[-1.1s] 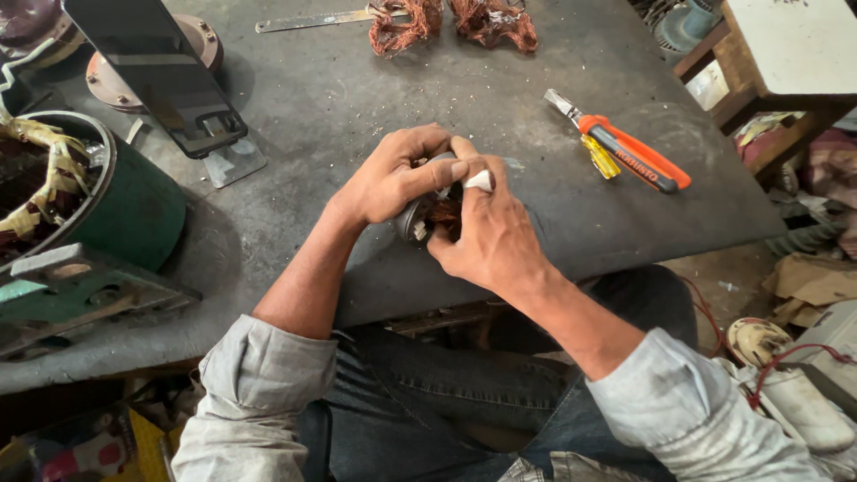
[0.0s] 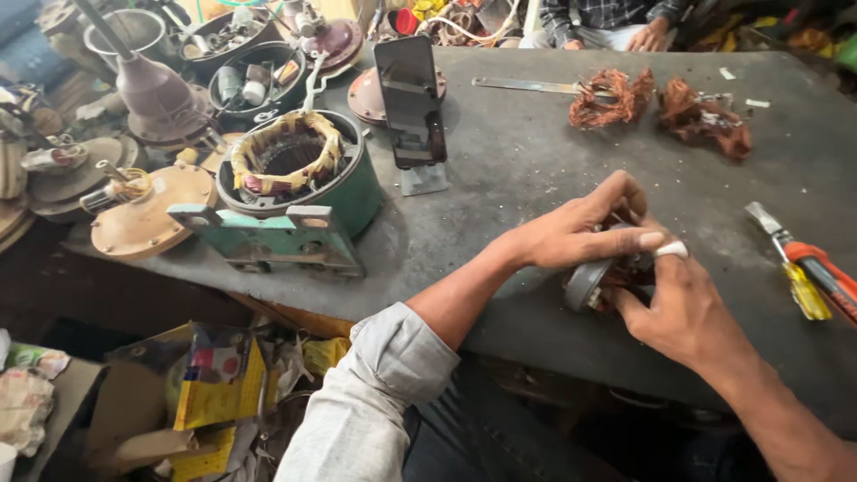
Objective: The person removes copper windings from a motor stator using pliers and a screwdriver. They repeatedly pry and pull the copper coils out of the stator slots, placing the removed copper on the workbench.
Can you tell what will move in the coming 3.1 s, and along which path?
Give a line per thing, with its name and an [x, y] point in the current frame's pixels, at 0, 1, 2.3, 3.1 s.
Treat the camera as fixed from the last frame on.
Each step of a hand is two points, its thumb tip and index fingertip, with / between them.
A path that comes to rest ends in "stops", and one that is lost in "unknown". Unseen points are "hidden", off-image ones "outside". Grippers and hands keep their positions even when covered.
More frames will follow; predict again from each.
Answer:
small motor stator with copper windings: [605, 272] [601, 262] [586, 257] [599, 254]
left hand: [648, 241]/[639, 212] [632, 213]/[579, 222] [595, 244]/[591, 245] [652, 252]/[612, 264]
right hand: [610, 288]/[637, 210] [617, 309]/[661, 270] [573, 330]/[604, 271] outside/[829, 451]

